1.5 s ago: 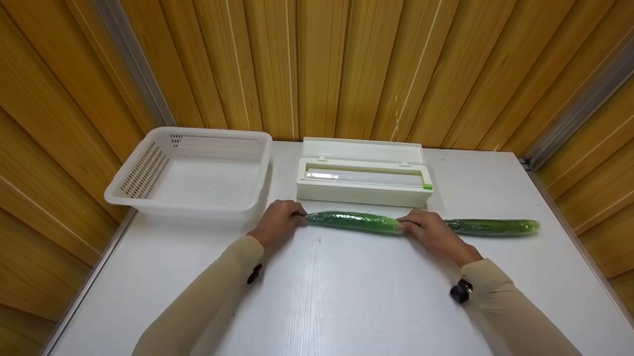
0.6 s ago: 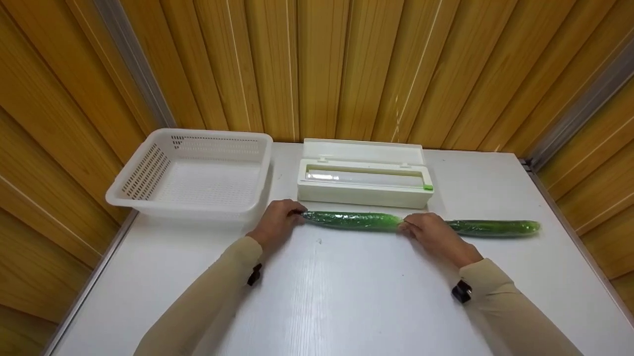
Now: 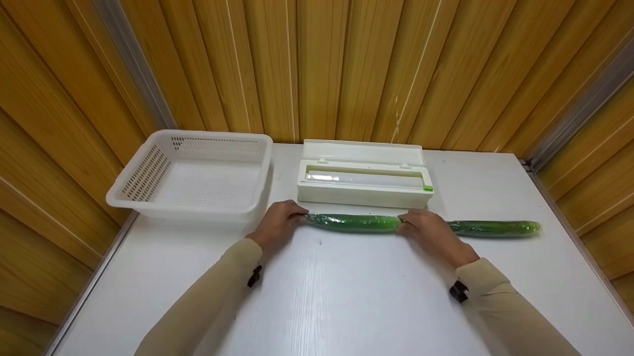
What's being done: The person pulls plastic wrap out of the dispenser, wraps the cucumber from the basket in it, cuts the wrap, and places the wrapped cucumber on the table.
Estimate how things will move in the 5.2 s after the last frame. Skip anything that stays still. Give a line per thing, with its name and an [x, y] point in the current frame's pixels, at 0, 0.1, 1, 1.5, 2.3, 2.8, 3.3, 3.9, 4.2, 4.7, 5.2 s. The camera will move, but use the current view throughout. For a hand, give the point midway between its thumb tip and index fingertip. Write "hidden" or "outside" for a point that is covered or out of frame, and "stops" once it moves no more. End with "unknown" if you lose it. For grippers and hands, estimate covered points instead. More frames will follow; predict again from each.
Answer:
plastic-wrapped green cucumber: [354, 223] [354, 223] [354, 225] [361, 230] [396, 241] [416, 244] [444, 246] [474, 248] [481, 247] [493, 248] [499, 250]
left hand: [311, 219] [312, 220] [312, 222] [318, 230] [352, 240] [372, 243] [397, 245] [426, 247] [433, 247] [446, 250] [453, 253]
right hand: [402, 228] [401, 226] [399, 228] [407, 234] [444, 245] [466, 250] [493, 250] [523, 251] [530, 250] [543, 251] [549, 254]

